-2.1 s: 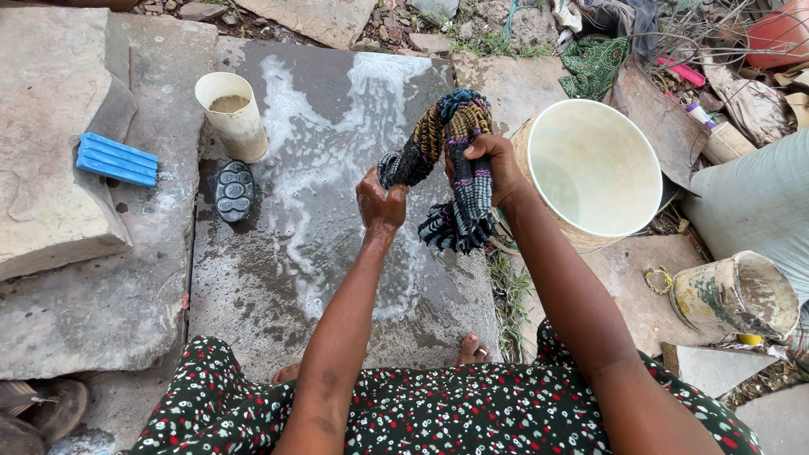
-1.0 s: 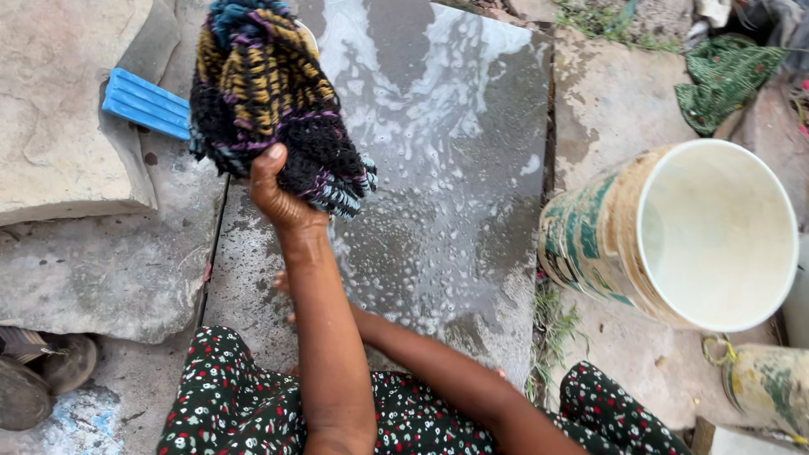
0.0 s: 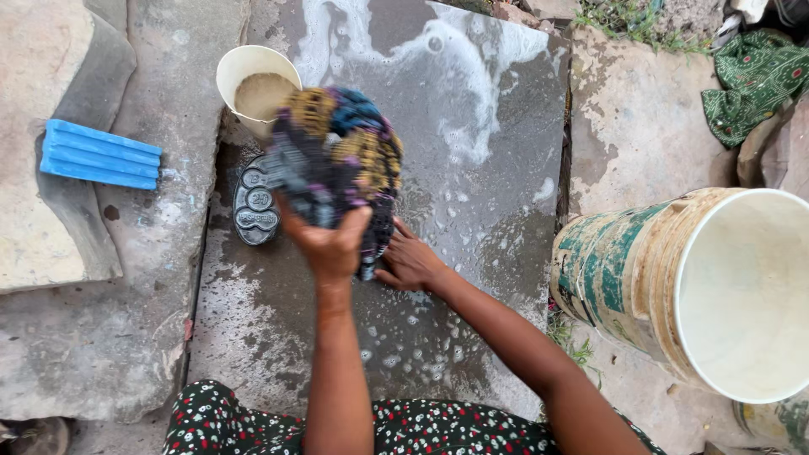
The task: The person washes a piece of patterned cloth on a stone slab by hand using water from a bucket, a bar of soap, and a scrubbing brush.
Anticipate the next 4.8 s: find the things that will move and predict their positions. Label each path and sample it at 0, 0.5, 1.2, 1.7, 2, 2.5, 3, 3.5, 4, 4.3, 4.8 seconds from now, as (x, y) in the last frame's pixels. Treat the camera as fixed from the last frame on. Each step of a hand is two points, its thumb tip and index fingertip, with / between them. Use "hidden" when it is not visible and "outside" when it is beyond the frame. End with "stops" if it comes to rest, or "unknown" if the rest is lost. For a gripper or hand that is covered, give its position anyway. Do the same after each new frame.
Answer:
multicolored knitted cloth: (339, 158) (386, 199) (388, 197) (391, 201) (393, 197) (495, 243) outside (739, 310) (603, 262) (580, 278) (705, 267)
left hand: (357, 209)/(301, 166) (390, 228)/(360, 209) (393, 230)/(363, 211) (398, 226)/(365, 208) (404, 219)/(377, 211) (480, 226)/(502, 228) (595, 282)/(616, 270) (602, 288)/(606, 267) (556, 253)/(559, 246) (598, 259)/(594, 249) (624, 287)/(643, 250)
right hand: (373, 274)/(371, 240) (439, 148)/(429, 133) (418, 85)/(443, 50) (460, 167)/(491, 141) (436, 224)/(460, 196) (504, 269)/(527, 231) outside (797, 328)/(792, 288) (574, 288)/(565, 246) (589, 275)/(578, 235) (763, 250)/(782, 227)

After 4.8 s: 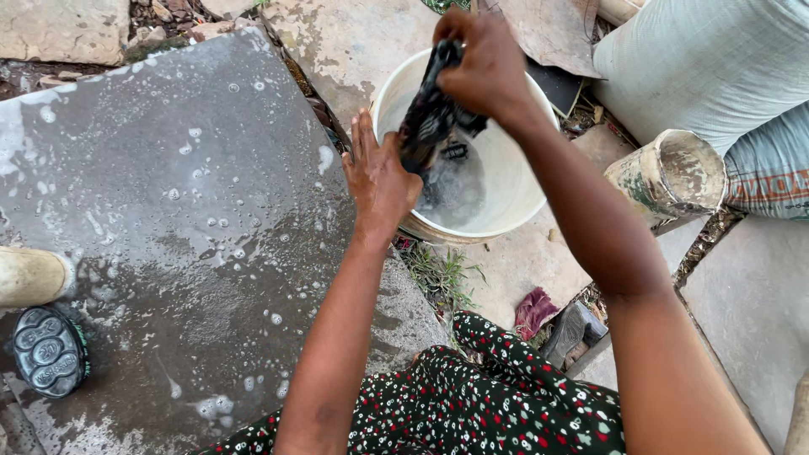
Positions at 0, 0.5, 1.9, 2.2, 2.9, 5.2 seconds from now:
multicolored knitted cloth: (432, 114) (486, 107) (500, 84) (486, 83) hidden hidden
left hand: (404, 176)/(392, 137) (407, 177)/(403, 142) (406, 181)/(407, 156) (404, 182)/(406, 155) (408, 174)/(410, 149) (257, 231)/(227, 223)
right hand: (451, 68)/(442, 42) (499, 58)/(494, 36) outside (502, 25)/(523, 25) (418, 190)/(410, 179) unknown

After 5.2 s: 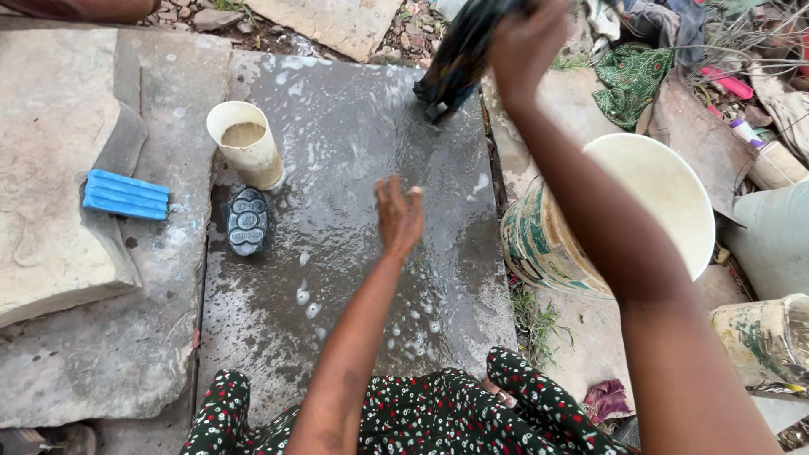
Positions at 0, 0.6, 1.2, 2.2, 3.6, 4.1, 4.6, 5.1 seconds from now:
multicolored knitted cloth: hidden (394, 152) (398, 163) (381, 197) (387, 189) stops
dark oval scrubbing brush: (247, 221) (247, 221) (247, 221) (357, 140) (400, 119) (390, 135) (399, 133) (429, 137)
left hand: (416, 191)/(394, 178) (381, 234)/(367, 221) (395, 255)/(387, 245) (368, 260)/(356, 245) (365, 261)/(352, 245) (365, 264)/(351, 246) (366, 259)/(332, 244) (367, 257)/(336, 243)

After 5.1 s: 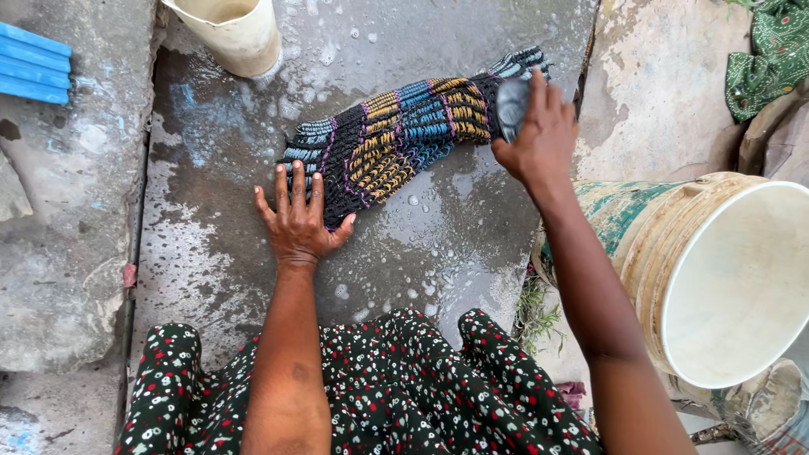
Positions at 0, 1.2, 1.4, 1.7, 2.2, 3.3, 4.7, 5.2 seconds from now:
multicolored knitted cloth: (407, 131) (409, 132) (432, 116) (416, 128) (419, 129) (526, 118) (407, 136) (405, 134)
dark oval scrubbing brush: (513, 107) (474, 80) (377, 139) (555, 78) (510, 89) (512, 162) (535, 77) (538, 65)
left hand: (353, 211)/(316, 176) (349, 211)/(318, 181) (349, 211)/(317, 182) (346, 209)/(313, 183) (348, 209)/(315, 182) (541, 69)/(538, 92) (342, 204)/(315, 164) (338, 202)/(311, 161)
right hand: (499, 149)/(527, 86) (452, 136)/(445, 72) (402, 180)/(365, 142) (523, 108)/(531, 58) (491, 122)/(485, 72) (496, 187)/(506, 143) (511, 96)/(527, 52) (526, 79)/(541, 44)

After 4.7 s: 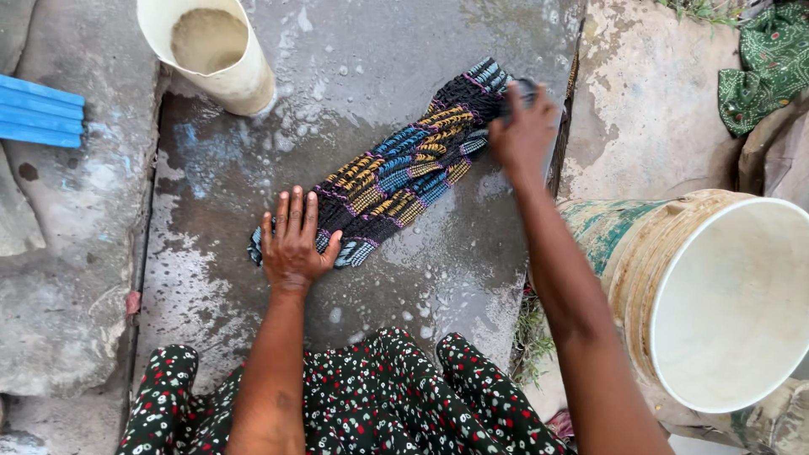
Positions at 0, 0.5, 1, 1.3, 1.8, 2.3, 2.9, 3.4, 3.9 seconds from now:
multicolored knitted cloth: (398, 162) (396, 159) (396, 161) (418, 134) (400, 148) (395, 150) (389, 156) (376, 179) (373, 188)
dark oval scrubbing brush: (521, 101) (525, 88) (472, 34) (354, 168) (436, 126) (432, 136) (422, 124) (386, 170) (411, 155)
left hand: (337, 228)/(311, 191) (333, 226)/(307, 188) (336, 226)/(309, 188) (334, 225)/(305, 187) (337, 224)/(310, 186) (336, 223)/(308, 186) (336, 225)/(308, 188) (361, 249)/(340, 195) (355, 255)/(351, 219)
right hand: (499, 120)/(511, 78) (513, 102)/(527, 69) (452, 53)/outside (370, 190)/(338, 152) (440, 153)/(429, 116) (435, 165)/(425, 129) (428, 142)/(419, 101) (383, 195)/(381, 150) (417, 173)/(407, 131)

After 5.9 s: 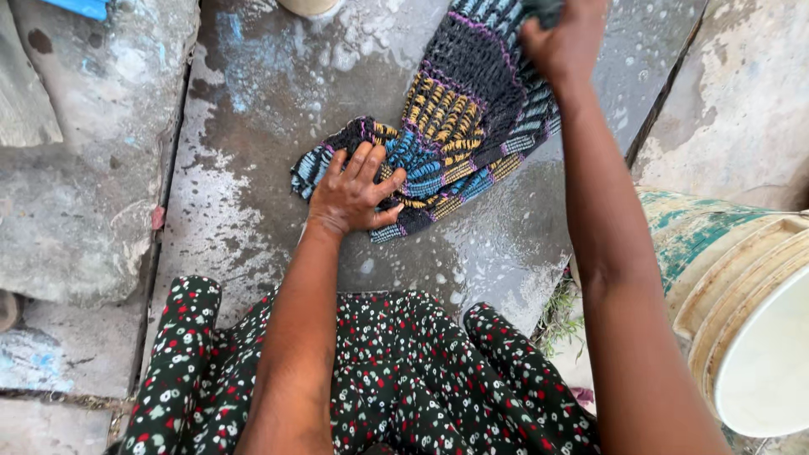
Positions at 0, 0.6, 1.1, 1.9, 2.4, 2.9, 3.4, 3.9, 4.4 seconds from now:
dark oval scrubbing brush: (541, 13) (592, 46) (588, 56) (472, 42) (473, 55) (454, 71) (442, 86) (501, 56) (541, 68)
right hand: (539, 20)/outside (580, 61)/(608, 24) (574, 71)/(597, 37) (472, 73)/(466, 36) (482, 85)/(485, 47) (464, 95)/(461, 62) (443, 112)/(444, 63) (473, 18)/(482, 15) (527, 41)/(558, 14)

